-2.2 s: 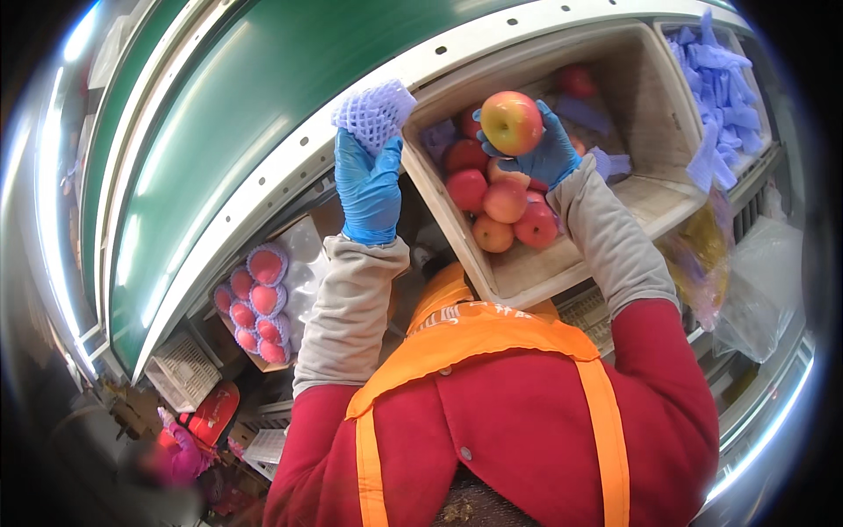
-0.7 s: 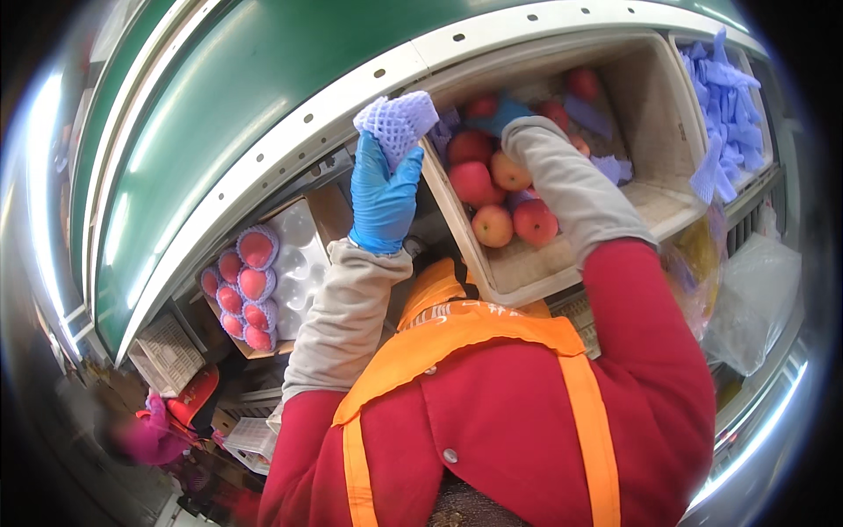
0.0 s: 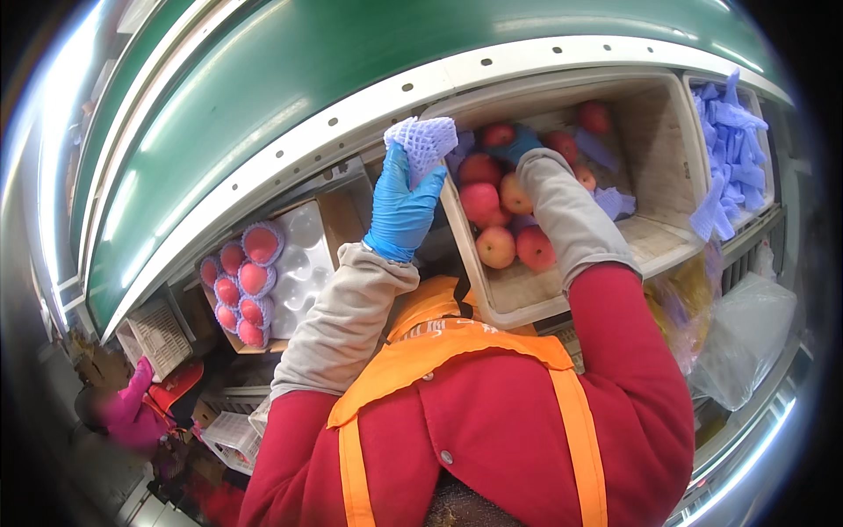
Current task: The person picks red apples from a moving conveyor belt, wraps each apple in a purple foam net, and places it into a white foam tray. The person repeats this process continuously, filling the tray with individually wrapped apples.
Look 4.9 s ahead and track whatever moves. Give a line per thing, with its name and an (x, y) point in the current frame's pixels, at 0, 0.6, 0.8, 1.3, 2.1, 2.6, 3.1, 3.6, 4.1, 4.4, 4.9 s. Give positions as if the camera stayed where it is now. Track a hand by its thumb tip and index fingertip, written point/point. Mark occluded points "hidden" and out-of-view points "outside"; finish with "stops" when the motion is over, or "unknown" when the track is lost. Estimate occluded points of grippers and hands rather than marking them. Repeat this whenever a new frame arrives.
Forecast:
red apple: (497, 136) (556, 170) (533, 216) (386, 225) (296, 251) (295, 263) (295, 283) (293, 296) (296, 293) (290, 294) (308, 287)
purple foam net: (421, 145) (452, 124) (510, 134) (430, 181) (302, 239) (302, 258) (301, 277) (293, 284) (299, 287) (291, 287) (308, 282)
left hand: (438, 171)/(413, 125) (483, 191)/(470, 114) (507, 253)/(537, 157) (325, 261)/(371, 188) (324, 248)/(280, 235) (252, 273)/(257, 237) (266, 290)/(267, 265) (266, 289)/(277, 273) (296, 308)/(279, 279) (265, 302)/(271, 282) (280, 295)/(290, 276)
right hand: (486, 147)/(510, 120) (608, 155)/(530, 137) (570, 197)/(507, 157) (444, 154)/(417, 157) (306, 249)/(323, 251) (287, 236)/(289, 237) (284, 265)/(291, 249) (279, 310)/(267, 275) (279, 271)/(285, 273) (276, 295)/(281, 270) (289, 268)/(296, 268)

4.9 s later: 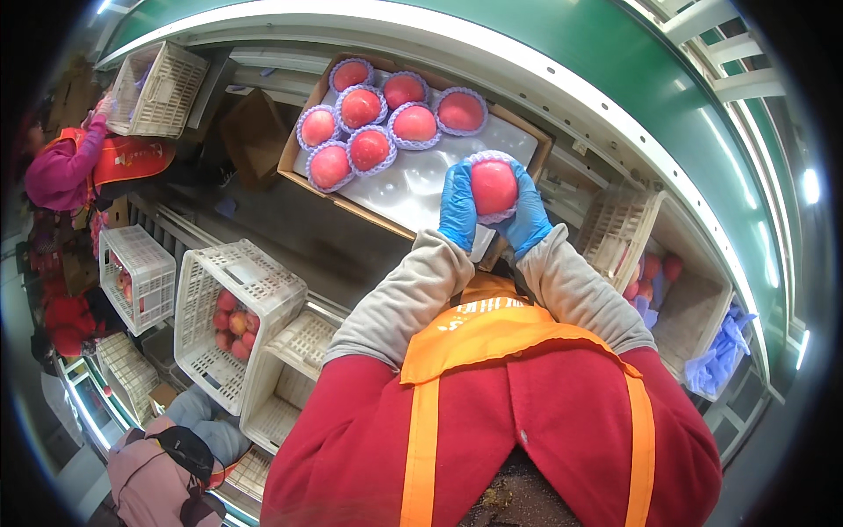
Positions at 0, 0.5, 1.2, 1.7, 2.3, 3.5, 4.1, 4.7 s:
red apple: (491, 187) (511, 155) (517, 141) stops
purple foam net: (491, 183) (513, 155) (517, 142) stops
red apple: hidden hidden (630, 262) (630, 262) (630, 262) (630, 262) (630, 262) (664, 238)
purple foam net: hidden hidden (649, 280) (679, 275) (675, 271) (680, 219) (680, 200) (674, 196)
left hand: (468, 166)/(476, 162) (518, 175)/(512, 117) (541, 164)/(555, 122) (683, 263)/(679, 260) (669, 260)/(670, 260) (678, 221)/(682, 206) (675, 207)/(677, 184) (668, 206)/(668, 181)
right hand: (516, 161)/(495, 164) (543, 162)/(533, 159) (653, 299)/(652, 295) (673, 284)/(676, 278) (673, 280)/(673, 270) (652, 290)/(661, 285) (613, 251)/(620, 231) (655, 229)/(639, 220)

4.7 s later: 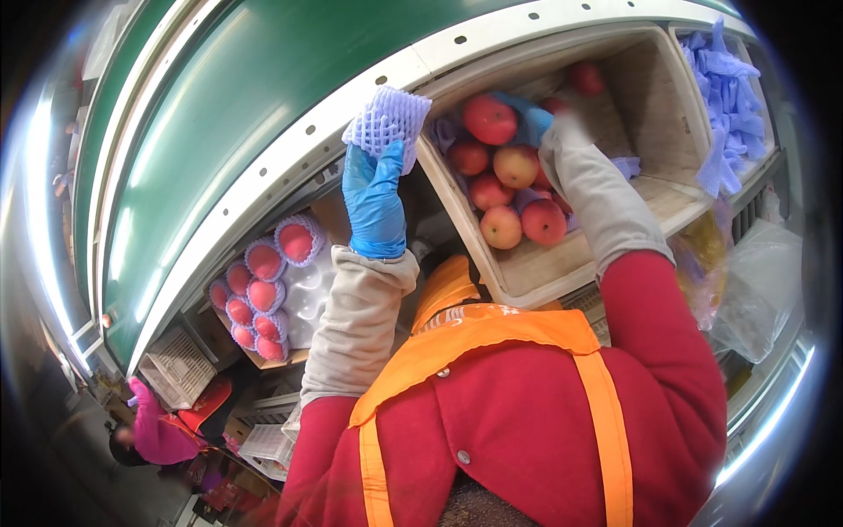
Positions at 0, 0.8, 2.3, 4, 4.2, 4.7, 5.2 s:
red apple: (489, 120) (438, 231) (308, 306) (318, 312) (318, 311) (310, 340) (312, 344)
purple foam net: (387, 125) (416, 143) (365, 227) (370, 231) (365, 234) (358, 251) (360, 264)
left hand: (397, 143)/(373, 112) (478, 213)/(440, 143) (386, 237)/(314, 204) (345, 245)/(350, 234) (342, 245)/(341, 236) (319, 248)/(313, 229) (323, 245)/(339, 221)
right hand: (499, 92)/(482, 99) (488, 139)/(473, 173) (377, 223)/(380, 206) (381, 212)/(367, 201) (374, 225)/(365, 207) (362, 265)/(354, 205) (361, 255)/(350, 221)

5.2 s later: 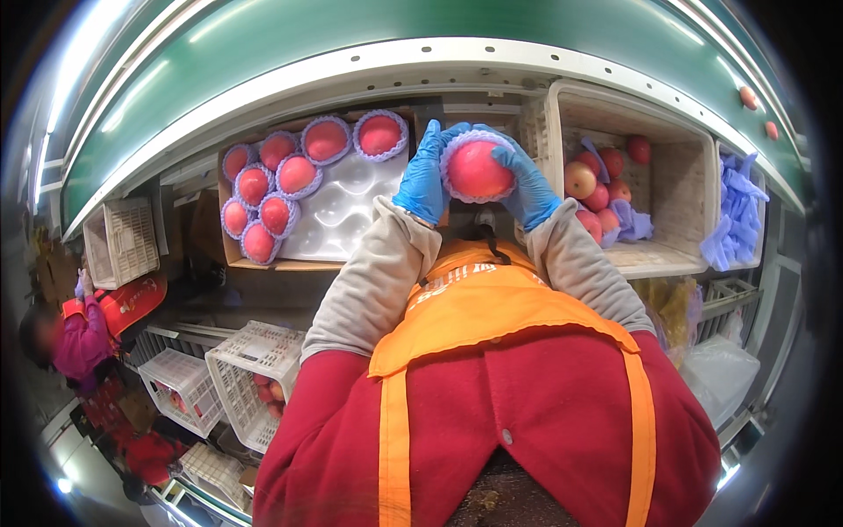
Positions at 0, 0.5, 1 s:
red apple: (478, 169) (393, 211) (356, 175)
purple foam net: (478, 165) (394, 203) (358, 173)
left hand: (454, 131)/(469, 125) (410, 232)/(366, 178) (367, 189)/(335, 153)
right hand: (498, 151)/(481, 130) (385, 191)/(382, 185) (397, 148)/(370, 139)

